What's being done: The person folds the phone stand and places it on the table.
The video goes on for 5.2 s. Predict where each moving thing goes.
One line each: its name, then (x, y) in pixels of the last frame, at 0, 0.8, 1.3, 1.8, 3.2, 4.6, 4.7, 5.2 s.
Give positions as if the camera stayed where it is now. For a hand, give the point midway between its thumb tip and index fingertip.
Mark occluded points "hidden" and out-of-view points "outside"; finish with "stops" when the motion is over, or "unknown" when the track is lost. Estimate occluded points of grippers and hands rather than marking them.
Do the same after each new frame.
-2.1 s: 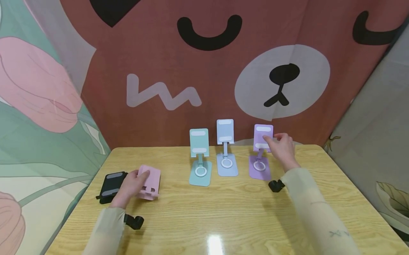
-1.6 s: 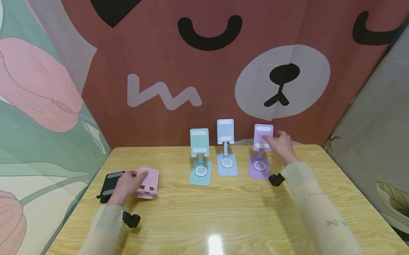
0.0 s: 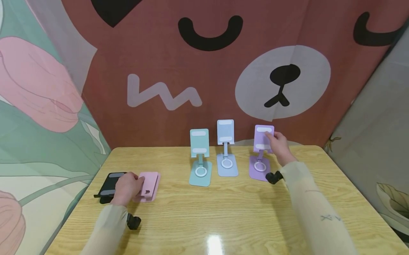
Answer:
purple phone stand: (261, 153) (259, 155) (248, 153) (241, 151) (219, 158) (209, 161) stops
left hand: (141, 181) (159, 165) (173, 163) (182, 164) (212, 166) (203, 164) stops
right hand: (272, 132) (267, 131) (255, 126) (248, 121) (225, 127) (216, 136) (216, 138) (216, 141)

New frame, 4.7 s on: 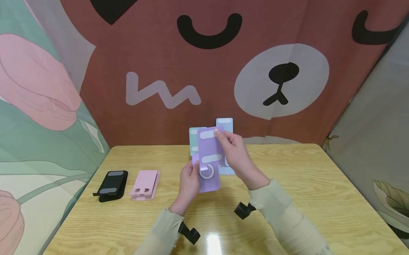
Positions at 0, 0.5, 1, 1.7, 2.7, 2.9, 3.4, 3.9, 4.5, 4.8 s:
purple phone stand: (208, 159) (209, 161) (209, 162) (208, 165) (208, 169) (207, 169) (207, 169) (207, 167) (208, 164) (208, 164)
left hand: (202, 162) (202, 161) (201, 161) (200, 161) (200, 160) (200, 159) (201, 159) (198, 156) (207, 154) (205, 154)
right hand: (215, 136) (216, 139) (215, 143) (215, 149) (214, 154) (214, 155) (213, 156) (214, 153) (217, 146) (214, 151)

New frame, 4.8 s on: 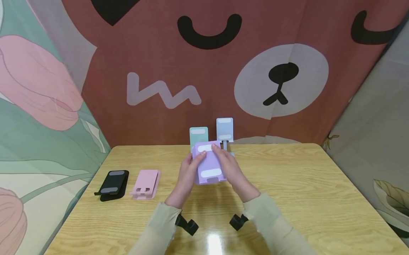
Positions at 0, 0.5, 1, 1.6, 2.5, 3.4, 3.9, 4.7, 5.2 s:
purple phone stand: (208, 163) (209, 165) (209, 166) (209, 168) (208, 171) (203, 172) (186, 173) (177, 181) (176, 182)
teal phone stand: (198, 136) (198, 136) (198, 136) (198, 136) (198, 136) (198, 136) (198, 136) (198, 136) (199, 156)
left hand: (206, 153) (205, 155) (206, 155) (206, 157) (205, 160) (200, 160) (184, 163) (174, 172) (173, 174)
right hand: (214, 150) (216, 150) (216, 153) (216, 155) (214, 159) (210, 158) (213, 148) (211, 135) (206, 137)

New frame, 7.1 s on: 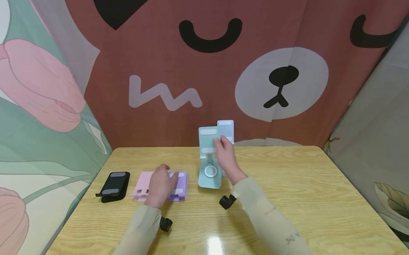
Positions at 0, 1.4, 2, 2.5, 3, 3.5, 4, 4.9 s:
teal phone stand: (210, 157) (208, 165) (209, 165) (212, 164) (213, 164) (210, 165) (208, 170) (208, 171)
left hand: (175, 172) (205, 166) (202, 166) (204, 164) (202, 163) (201, 161) (201, 158) (202, 156)
right hand: (216, 139) (215, 136) (214, 136) (217, 137) (215, 141) (213, 149) (213, 152) (219, 146)

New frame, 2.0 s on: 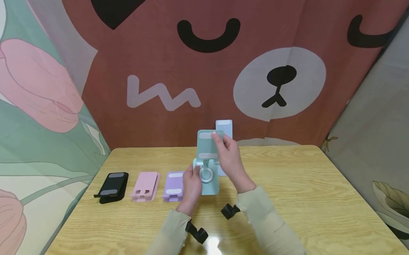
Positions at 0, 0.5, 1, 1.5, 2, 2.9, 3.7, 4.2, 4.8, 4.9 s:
left hand: (201, 166) (202, 164) (201, 163) (200, 161) (200, 158) (201, 155) (205, 156) stops
right hand: (213, 136) (215, 136) (214, 141) (212, 148) (212, 151) (218, 146) (213, 151) stops

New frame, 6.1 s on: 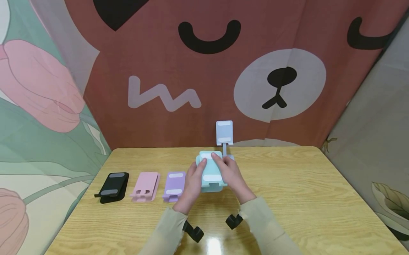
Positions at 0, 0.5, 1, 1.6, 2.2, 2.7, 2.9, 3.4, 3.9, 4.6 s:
teal phone stand: (211, 171) (211, 173) (212, 174) (212, 175) (210, 176) (209, 184) stops
light blue phone stand: (224, 139) (224, 139) (224, 139) (224, 139) (224, 139) (224, 139) (224, 139) (224, 139) (224, 147) (230, 150)
left hand: (206, 159) (207, 161) (208, 162) (208, 164) (206, 165) (206, 173) (205, 174) (204, 174) (200, 177) (200, 176)
right hand: (216, 158) (216, 161) (217, 163) (217, 165) (219, 160) (232, 144) (236, 138) (235, 136) (231, 134) (241, 134)

